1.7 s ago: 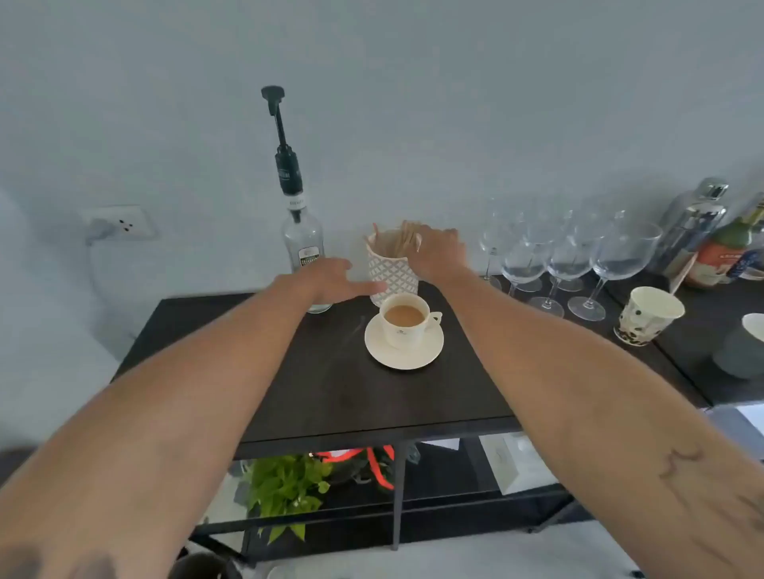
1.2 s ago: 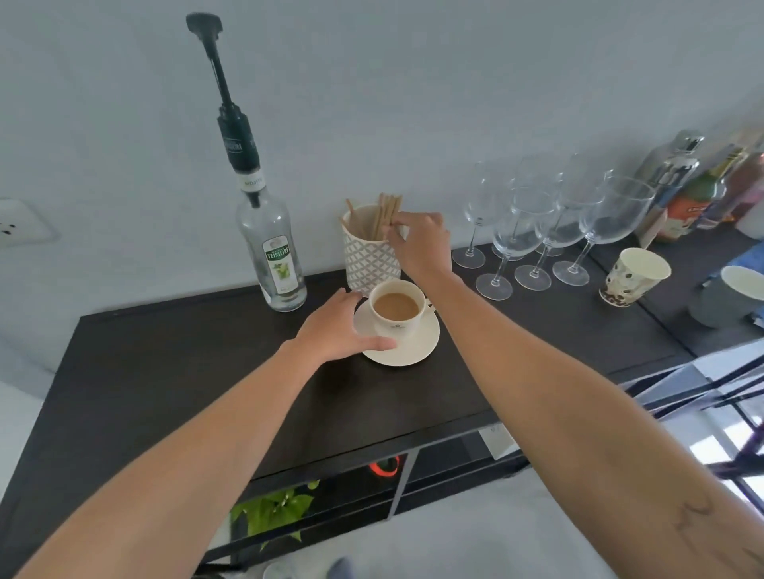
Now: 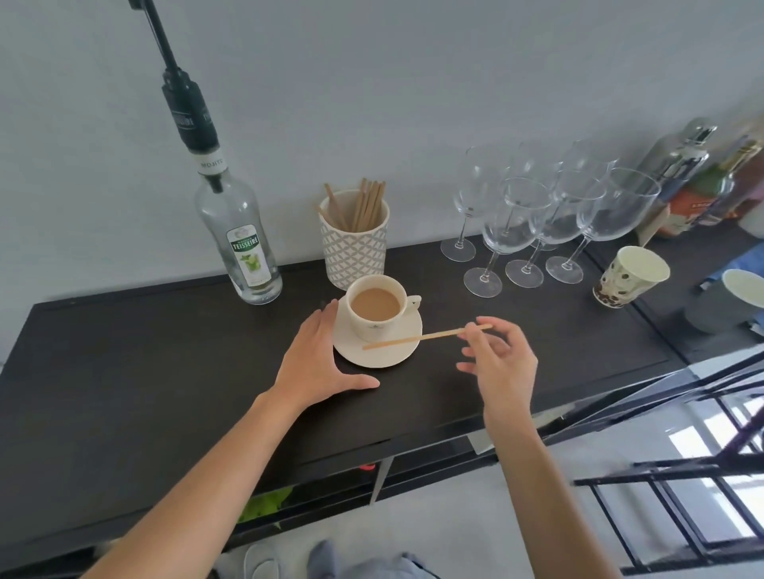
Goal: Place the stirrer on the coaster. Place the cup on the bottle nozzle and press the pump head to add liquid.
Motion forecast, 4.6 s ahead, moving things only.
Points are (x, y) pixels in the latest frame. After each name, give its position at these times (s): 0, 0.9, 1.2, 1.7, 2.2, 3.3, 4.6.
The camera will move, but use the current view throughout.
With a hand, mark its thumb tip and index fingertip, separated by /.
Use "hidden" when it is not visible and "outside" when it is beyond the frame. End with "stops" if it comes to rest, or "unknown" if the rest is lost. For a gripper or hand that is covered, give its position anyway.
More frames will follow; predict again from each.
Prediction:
wooden stirrer: (426, 337) (391, 341) (386, 341) (341, 350) (284, 362) (266, 362) (263, 364)
white coffee cup: (376, 309) (376, 309) (375, 308) (328, 318) (269, 328) (261, 325) (255, 312)
white saucer (coaster): (377, 328) (377, 328) (378, 328) (333, 337) (277, 348) (264, 346) (253, 349)
left hand: (382, 382)/(336, 297) (386, 373)/(334, 290) (382, 368)/(331, 289) (341, 377)/(280, 302) (284, 389)/(221, 314) (268, 386)/(215, 311) (268, 343)/(241, 301)
right hand: (471, 325)/(479, 319) (439, 313)/(439, 305) (433, 302)/(429, 296) (386, 308)/(387, 301) (329, 318)/(339, 308) (315, 322)/(329, 311) (306, 309)/(296, 303)

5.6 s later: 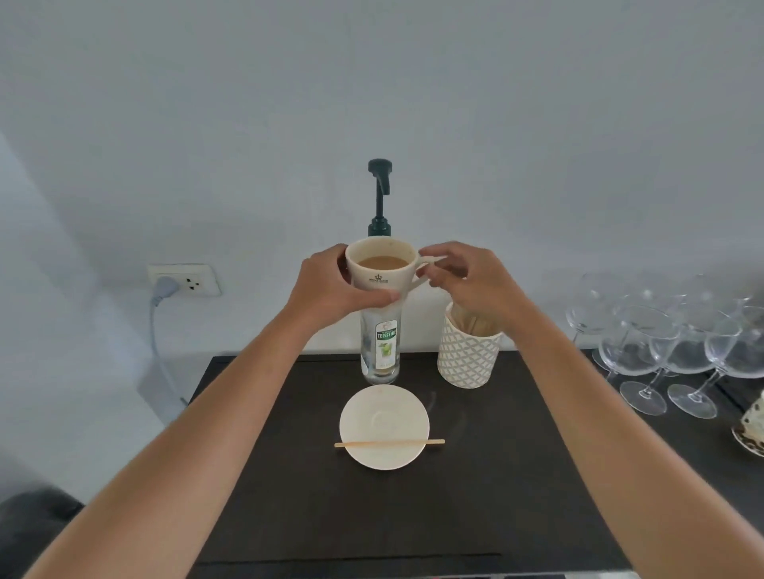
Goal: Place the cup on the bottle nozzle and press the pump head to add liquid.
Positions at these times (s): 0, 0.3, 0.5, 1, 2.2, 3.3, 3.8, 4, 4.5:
white coffee cup: (383, 267) (385, 253) (388, 252) (381, 240) (385, 238) (386, 240) (386, 238) (385, 246) (388, 287)
left hand: (396, 295)/(372, 261) (397, 279)/(370, 249) (401, 275)/(373, 245) (397, 263)/(369, 231) (402, 260)/(372, 228) (401, 264)/(372, 231) (402, 263)/(371, 231) (398, 270)/(370, 237) (401, 312)/(373, 280)
right hand: (430, 272)/(420, 257) (414, 146)/(404, 143) (370, 163)/(359, 161) (371, 168)/(365, 165) (370, 171)/(362, 165) (374, 168)/(364, 165) (369, 171)/(361, 169) (370, 164)/(362, 165) (369, 169)/(363, 171)

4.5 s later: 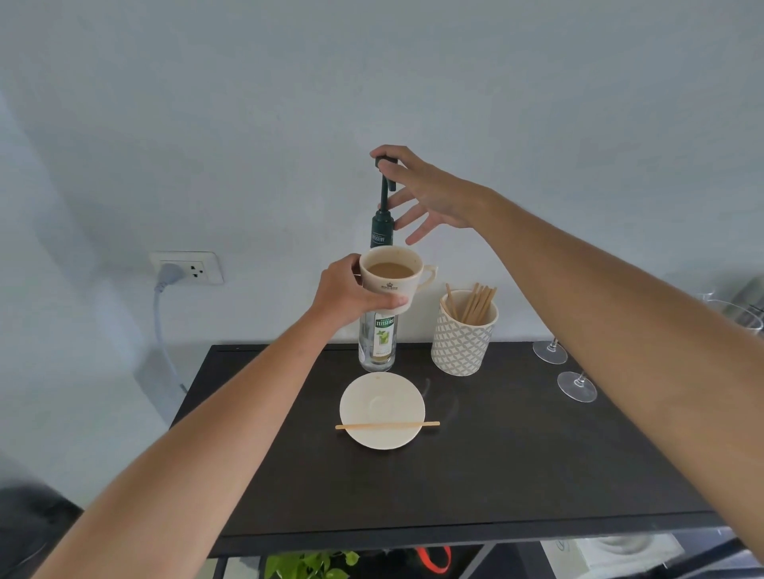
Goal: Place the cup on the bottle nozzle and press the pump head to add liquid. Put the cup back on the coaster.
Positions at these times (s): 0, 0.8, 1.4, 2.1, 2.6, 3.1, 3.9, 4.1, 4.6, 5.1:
white coffee cup: (392, 276) (389, 276) (389, 273) (391, 273) (390, 271) (387, 277) (382, 356) (380, 369) (382, 385) (380, 387)
left hand: (404, 298)/(377, 269) (402, 297)/(376, 266) (402, 295)/(377, 264) (403, 294)/(377, 264) (403, 293)/(374, 262) (400, 298)/(371, 268) (396, 381)/(368, 343) (395, 394)/(365, 355) (395, 409)/(367, 372) (394, 412)/(367, 377)
right hand: (378, 164)/(371, 166) (377, 162)/(371, 164) (375, 168)/(370, 166) (380, 162)/(371, 163) (379, 166)/(371, 165) (386, 146)/(379, 146) (400, 311)/(385, 348) (396, 326)/(381, 352) (396, 344)/(382, 371) (397, 350)/(385, 389)

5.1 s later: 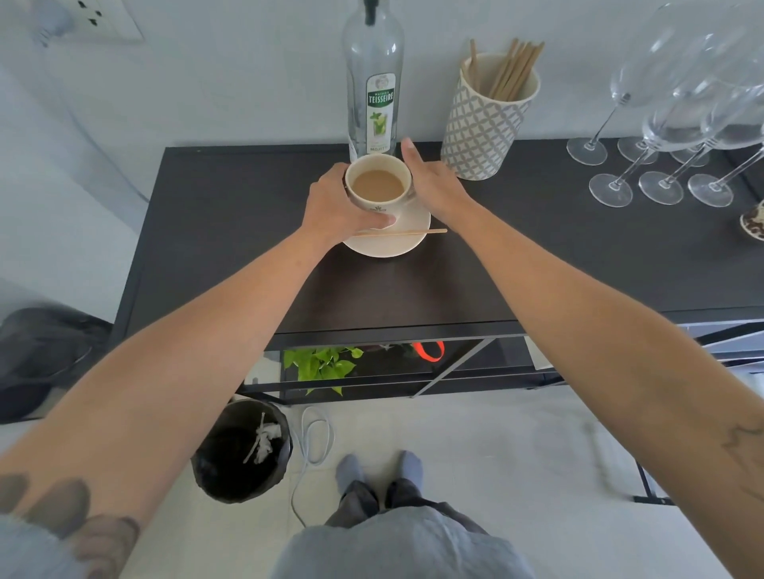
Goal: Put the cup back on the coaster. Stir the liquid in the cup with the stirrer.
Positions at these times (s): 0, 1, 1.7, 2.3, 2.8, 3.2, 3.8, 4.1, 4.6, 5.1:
wooden stirrer: (392, 233) (392, 232) (420, 188) (406, 99) (376, 128) (381, 139) (367, 140) (371, 142) (379, 127) (366, 125)
left hand: (395, 218)/(363, 179) (395, 215)/(350, 156) (358, 152)/(321, 145) (380, 220)/(350, 170) (382, 226)/(357, 182) (384, 230)/(360, 184) (394, 224)/(365, 181) (393, 223)/(365, 182) (403, 218)/(363, 167) (400, 219)/(360, 178)
right hand: (400, 138)/(384, 191) (416, 229)/(431, 229) (436, 136)/(447, 147) (428, 38)/(435, 51) (371, 100)/(383, 106) (370, 115)/(372, 118) (364, 111)/(365, 115) (367, 107)/(368, 111) (373, 104)/(374, 108) (372, 106)/(378, 113)

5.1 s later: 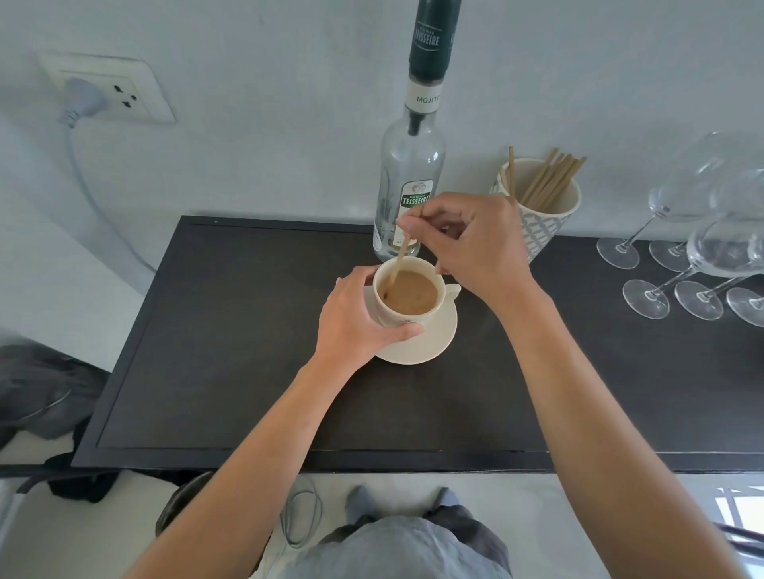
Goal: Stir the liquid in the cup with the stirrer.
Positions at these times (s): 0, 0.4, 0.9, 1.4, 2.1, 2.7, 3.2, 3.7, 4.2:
wooden stirrer: (405, 247) (413, 247) (400, 253) (401, 261) (420, 269) (401, 258) (402, 255) stops
right hand: (409, 219)/(414, 224) (409, 222)/(428, 231) (406, 224)/(429, 233) (407, 231)/(431, 239) (417, 233)/(439, 240) (409, 228)/(433, 237) (406, 229)/(430, 237) (410, 222)/(433, 229) (410, 218)/(434, 227)

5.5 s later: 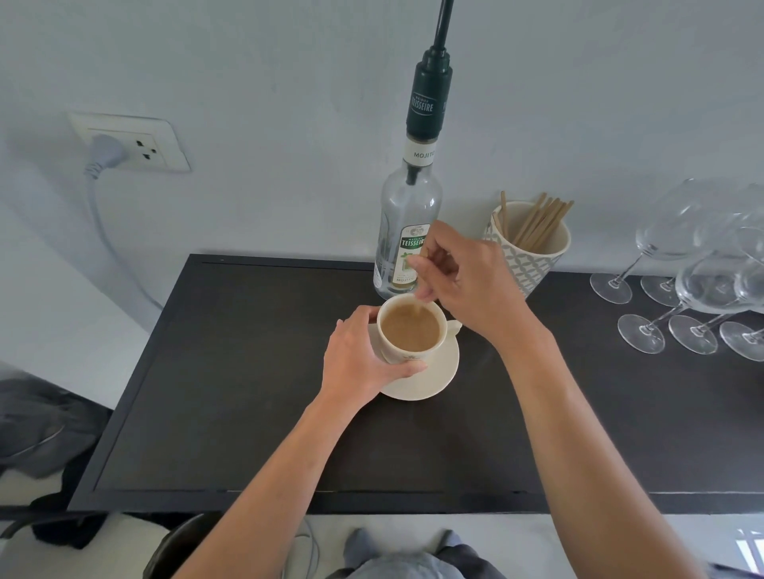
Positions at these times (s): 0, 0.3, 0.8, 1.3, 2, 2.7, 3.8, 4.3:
wooden stirrer: (421, 286) (428, 291) (422, 289) (402, 296) (423, 300) (420, 285) (420, 304) (427, 295)

